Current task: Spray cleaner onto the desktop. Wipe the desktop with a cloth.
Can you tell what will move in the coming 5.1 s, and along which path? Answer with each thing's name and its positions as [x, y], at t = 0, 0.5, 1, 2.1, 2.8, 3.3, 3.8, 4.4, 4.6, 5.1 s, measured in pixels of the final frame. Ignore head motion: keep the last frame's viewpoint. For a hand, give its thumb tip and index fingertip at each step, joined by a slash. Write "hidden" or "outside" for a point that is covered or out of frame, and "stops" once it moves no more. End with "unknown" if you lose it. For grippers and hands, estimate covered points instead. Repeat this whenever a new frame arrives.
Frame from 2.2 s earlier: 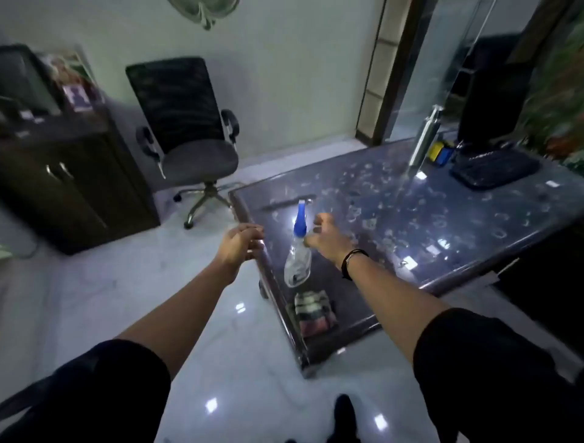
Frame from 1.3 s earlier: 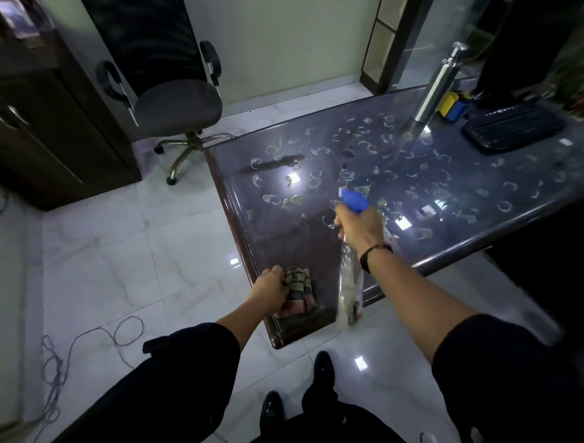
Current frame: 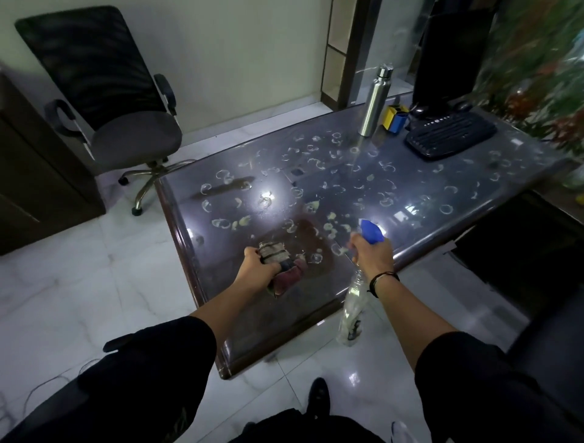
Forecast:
clear spray bottle with blue nozzle: [357, 290] [291, 250] [274, 236] [413, 268] [396, 250] [289, 230] [227, 242] [227, 242] [227, 242] [200, 287]
striped cleaning cloth: [281, 268] [235, 263] [227, 242] [342, 235] [342, 238] [243, 255] [229, 300] [279, 229] stops
left hand: [277, 266]/[262, 256] [236, 261]/[214, 257] [225, 241]/[208, 236] [340, 233]/[328, 221] [343, 234]/[325, 222] [245, 253]/[229, 243] [225, 293]/[221, 282] [235, 276]/[218, 270] [239, 229]/[213, 212] [219, 243]/[213, 260]
right hand: [355, 236]/[355, 245] [263, 203]/[269, 215] [258, 188]/[260, 201] [434, 220]/[430, 229] [407, 200]/[407, 207] [271, 182]/[281, 196] [216, 246]/[238, 224] [269, 217]/[272, 211] [277, 202]/[283, 186] [248, 241]/[261, 224]

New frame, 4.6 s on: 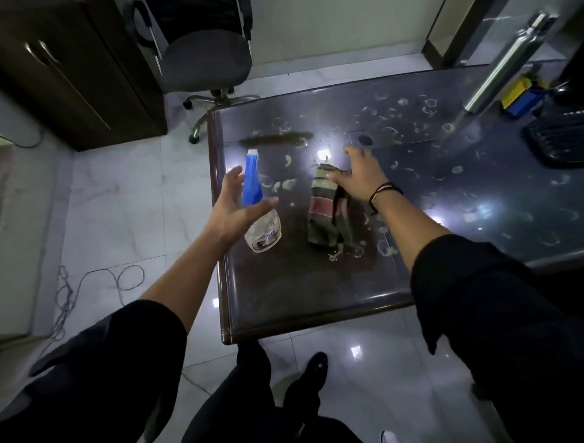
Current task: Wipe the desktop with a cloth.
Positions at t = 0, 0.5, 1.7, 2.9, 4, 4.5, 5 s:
clear spray bottle with blue nozzle: [259, 212] [218, 255] [202, 270] [185, 267] [188, 284] [220, 309] [242, 291]
striped cleaning cloth: [329, 207] [328, 202] [286, 246] [280, 194] [289, 230] [350, 239] [364, 237]
left hand: [275, 202]/[252, 172] [249, 211]/[238, 228] [238, 228]/[229, 240] [217, 222]/[210, 234] [225, 231]/[216, 245] [260, 255]/[248, 270] [279, 243]/[271, 253]
right hand: [331, 177]/[344, 157] [286, 210]/[306, 193] [281, 265]/[282, 247] [275, 194]/[277, 175] [286, 233]/[284, 212] [348, 248]/[345, 223] [359, 248]/[359, 222]

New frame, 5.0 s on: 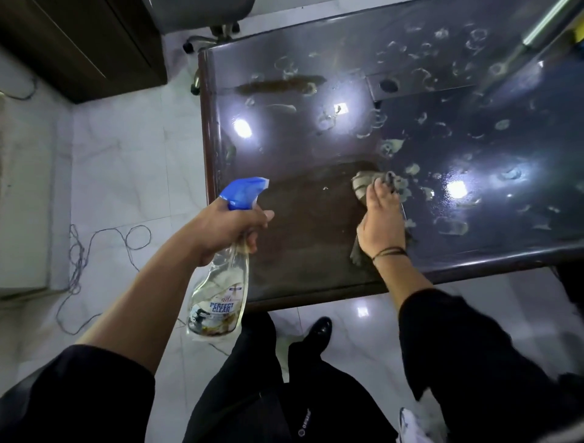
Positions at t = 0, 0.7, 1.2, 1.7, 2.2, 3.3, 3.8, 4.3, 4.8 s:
clear spray bottle with blue nozzle: [226, 269] [283, 257] [267, 252] [255, 235] [230, 198] [204, 185] [200, 155] [188, 168] [173, 180]
striped cleaning cloth: [378, 206] [315, 250] [399, 189] [396, 163] [388, 138] [321, 107] [296, 185] [301, 97] [248, 151]
left hand: [272, 213]/[260, 226] [348, 215]/[330, 224] [326, 206]/[315, 210] [305, 186]/[294, 189] [273, 149]/[264, 158] [225, 115]/[223, 140] [219, 78]/[214, 96] [209, 95]/[212, 116] [192, 117]/[191, 134]
right hand: [370, 219]/[374, 188] [308, 282]/[298, 251] [385, 195]/[403, 164] [385, 163]/[400, 133] [378, 136]/[392, 116] [300, 98]/[310, 83] [283, 190]/[279, 168] [278, 88]/[291, 76] [237, 154]/[240, 129]

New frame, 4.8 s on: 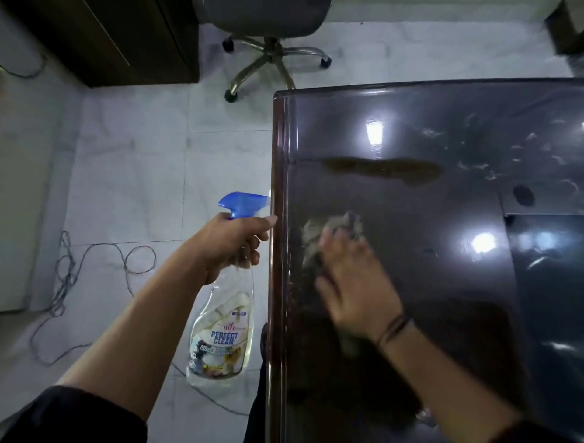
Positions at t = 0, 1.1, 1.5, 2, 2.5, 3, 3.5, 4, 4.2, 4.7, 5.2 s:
clear spray bottle with blue nozzle: [229, 294] [255, 216] [338, 188] [416, 208] [431, 133] [405, 141] stops
striped cleaning cloth: [338, 267] [450, 126] [434, 130] [462, 153] [481, 165] [481, 209] [500, 280] [543, 324] outside outside outside
left hand: [274, 217]/[266, 237] [318, 147]/[305, 163] [430, 124]/[404, 143] [517, 137]/[484, 156] [498, 70]/[494, 76] [433, 226]/[402, 196] [459, 263]/[446, 229] [478, 277]/[468, 241] [485, 334]/[473, 297] [517, 395]/[506, 356] [506, 403]/[495, 360]
right hand: [322, 269]/[328, 228] [428, 111]/[453, 97] [435, 123]/[437, 102] [467, 146]/[460, 124] [474, 159]/[468, 135] [477, 216]/[467, 186] [511, 296]/[493, 257] [558, 345]/[546, 301] outside outside outside

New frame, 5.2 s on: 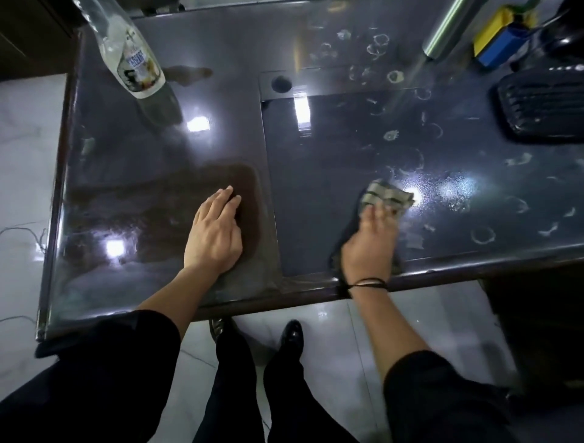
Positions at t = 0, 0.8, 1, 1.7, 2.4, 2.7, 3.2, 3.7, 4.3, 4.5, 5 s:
striped cleaning cloth: [377, 224] [279, 204] [383, 150] [301, 81] [356, 27] [297, 29] [358, 27] [330, 44] [328, 28] [289, 25] [285, 69]
left hand: [229, 225]/[234, 202] [216, 159]/[225, 142] [224, 126]/[230, 110] [255, 93]/[251, 74] [253, 95]/[250, 73] [252, 95]/[249, 73] [253, 94]/[249, 73] [253, 93]/[249, 72] [253, 94]/[250, 73] [251, 95]/[248, 75] [241, 89]/[236, 68]
right hand: [356, 238]/[363, 214] [287, 214]/[277, 183] [372, 157]/[382, 135] [303, 94]/[291, 69] [345, 32]/[355, 11] [301, 35]/[291, 15] [351, 36]/[360, 13] [322, 59]/[327, 34] [326, 30]/[325, 12] [284, 37]/[281, 17] [280, 83]/[277, 65]

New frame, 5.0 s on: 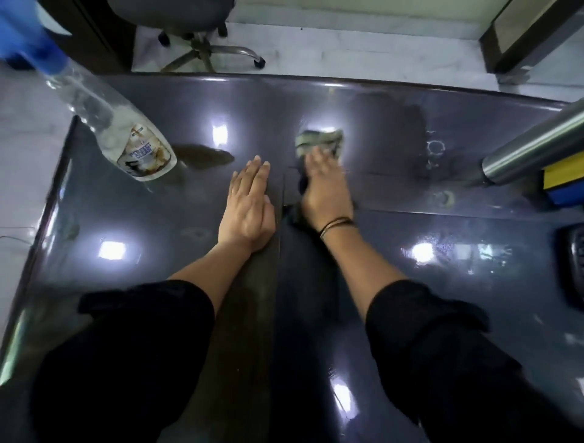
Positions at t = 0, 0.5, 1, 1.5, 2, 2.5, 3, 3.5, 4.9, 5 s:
clear spray bottle with blue nozzle: [102, 111] [102, 111] [168, 135] [206, 174] [197, 110] [184, 100] stops
striped cleaning cloth: [318, 172] [330, 191] [316, 229] [317, 231] [319, 228] [352, 198] [391, 120] [379, 97] [391, 169] [446, 154]
left hand: [261, 200]/[260, 167] [99, 106]/[25, 95] [229, 82]/[205, 100] [270, 118]/[246, 128] [219, 63]/[200, 71] [261, 204]/[250, 180] [290, 157]/[281, 135] stops
right hand: [310, 190]/[310, 163] [325, 201]/[325, 171] [318, 245]/[311, 215] [318, 243]/[311, 215] [318, 238]/[313, 207] [342, 212]/[346, 182] [375, 130]/[384, 108] [365, 100]/[366, 94] [390, 197]/[385, 167] [440, 169]/[443, 151]

